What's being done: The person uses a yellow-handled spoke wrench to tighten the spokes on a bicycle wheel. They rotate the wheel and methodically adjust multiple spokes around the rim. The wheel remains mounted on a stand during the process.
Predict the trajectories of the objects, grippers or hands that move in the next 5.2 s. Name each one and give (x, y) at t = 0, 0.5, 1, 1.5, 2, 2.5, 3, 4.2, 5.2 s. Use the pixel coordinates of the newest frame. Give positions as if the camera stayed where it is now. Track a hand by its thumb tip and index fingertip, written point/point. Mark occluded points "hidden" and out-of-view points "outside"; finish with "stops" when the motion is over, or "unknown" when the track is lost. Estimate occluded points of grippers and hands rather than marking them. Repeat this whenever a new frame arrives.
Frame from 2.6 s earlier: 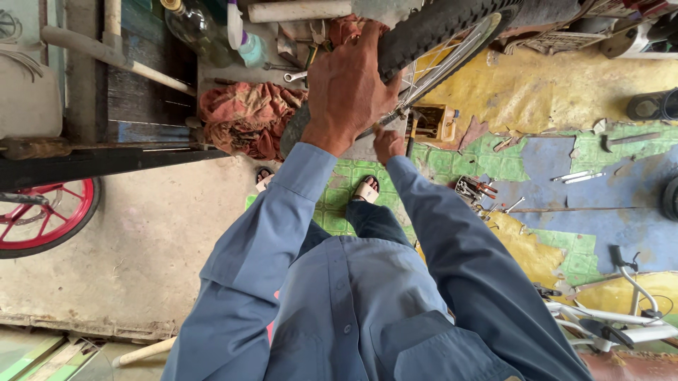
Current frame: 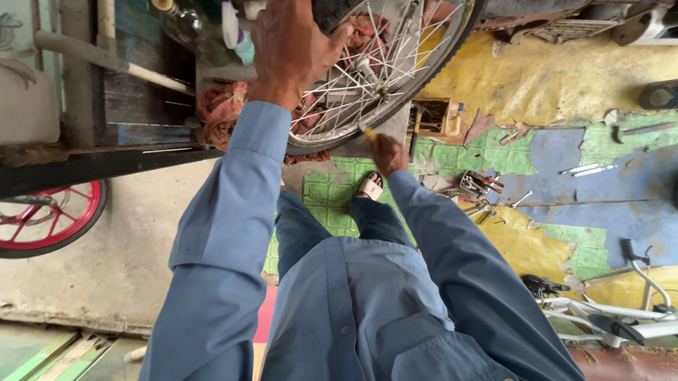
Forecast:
spoked bicycle wheel with black knobby tire: hidden (366, 63) (365, 67) (367, 67) (381, 61) (381, 57) (394, 64) (395, 59) (403, 75)
right hand: (369, 126)/(371, 126) (367, 126)/(373, 130) (370, 127)/(373, 130) (369, 126)/(372, 131) (364, 130)/(369, 131) (355, 133)/(362, 137) (360, 131)/(365, 137) (370, 119)/(377, 127) (377, 118)/(381, 126)

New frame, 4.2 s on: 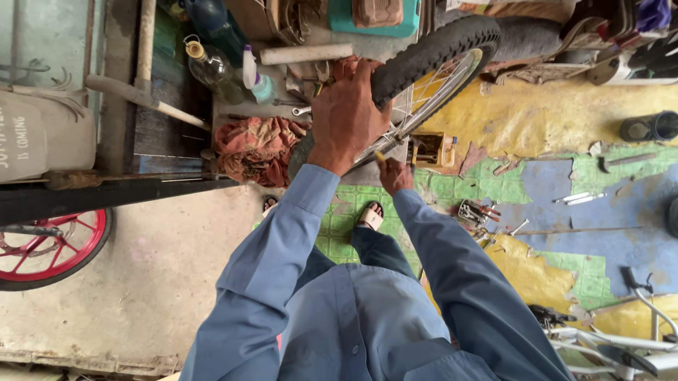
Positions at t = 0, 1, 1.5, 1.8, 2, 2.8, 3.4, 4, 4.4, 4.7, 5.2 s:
spoked bicycle wheel with black knobby tire: (396, 99) (403, 112) (404, 112) (405, 112) (405, 111) (400, 120) (382, 107) (372, 105) (368, 100) stops
small yellow-handled tool: (379, 158) hidden hidden hidden hidden (379, 169) (364, 174) (349, 174) (362, 166) (353, 172) (360, 170)
left hand: (390, 100)/(375, 65) (404, 125)/(380, 88) (402, 124)/(377, 89) (405, 125)/(381, 91) (405, 125)/(381, 89) (355, 168)/(335, 149) (381, 110)/(361, 72) (376, 82)/(348, 43) (374, 68)/(347, 26) stops
right hand: (372, 152)/(378, 159) (378, 152)/(382, 159) (376, 152)/(380, 159) (368, 167)/(370, 175) (368, 165)/(370, 169) (375, 164)/(379, 172) (361, 170)/(364, 174) (349, 166)/(350, 169) stops

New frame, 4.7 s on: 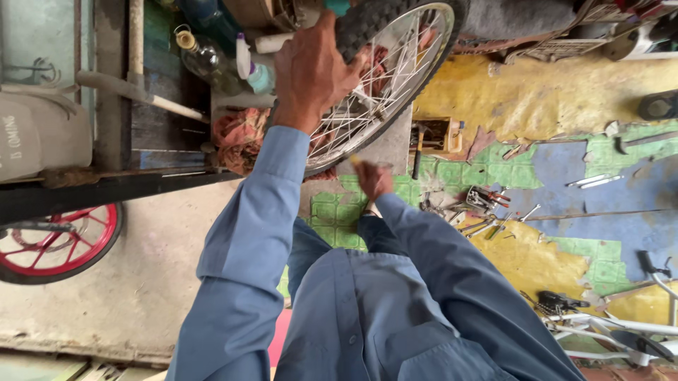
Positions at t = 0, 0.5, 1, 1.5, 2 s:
small yellow-handled tool: (355, 161) (362, 158) (358, 157) (410, 209) (427, 249)
left hand: (370, 48)/(334, 6) (370, 49)/(337, 8) (367, 56)/(337, 11) (367, 69)/(334, 42) (376, 69)/(345, 40)
right hand: (349, 155)/(352, 158) (354, 154)/(356, 156) (352, 150)/(355, 155) (396, 215)/(406, 218) (422, 257)/(426, 266)

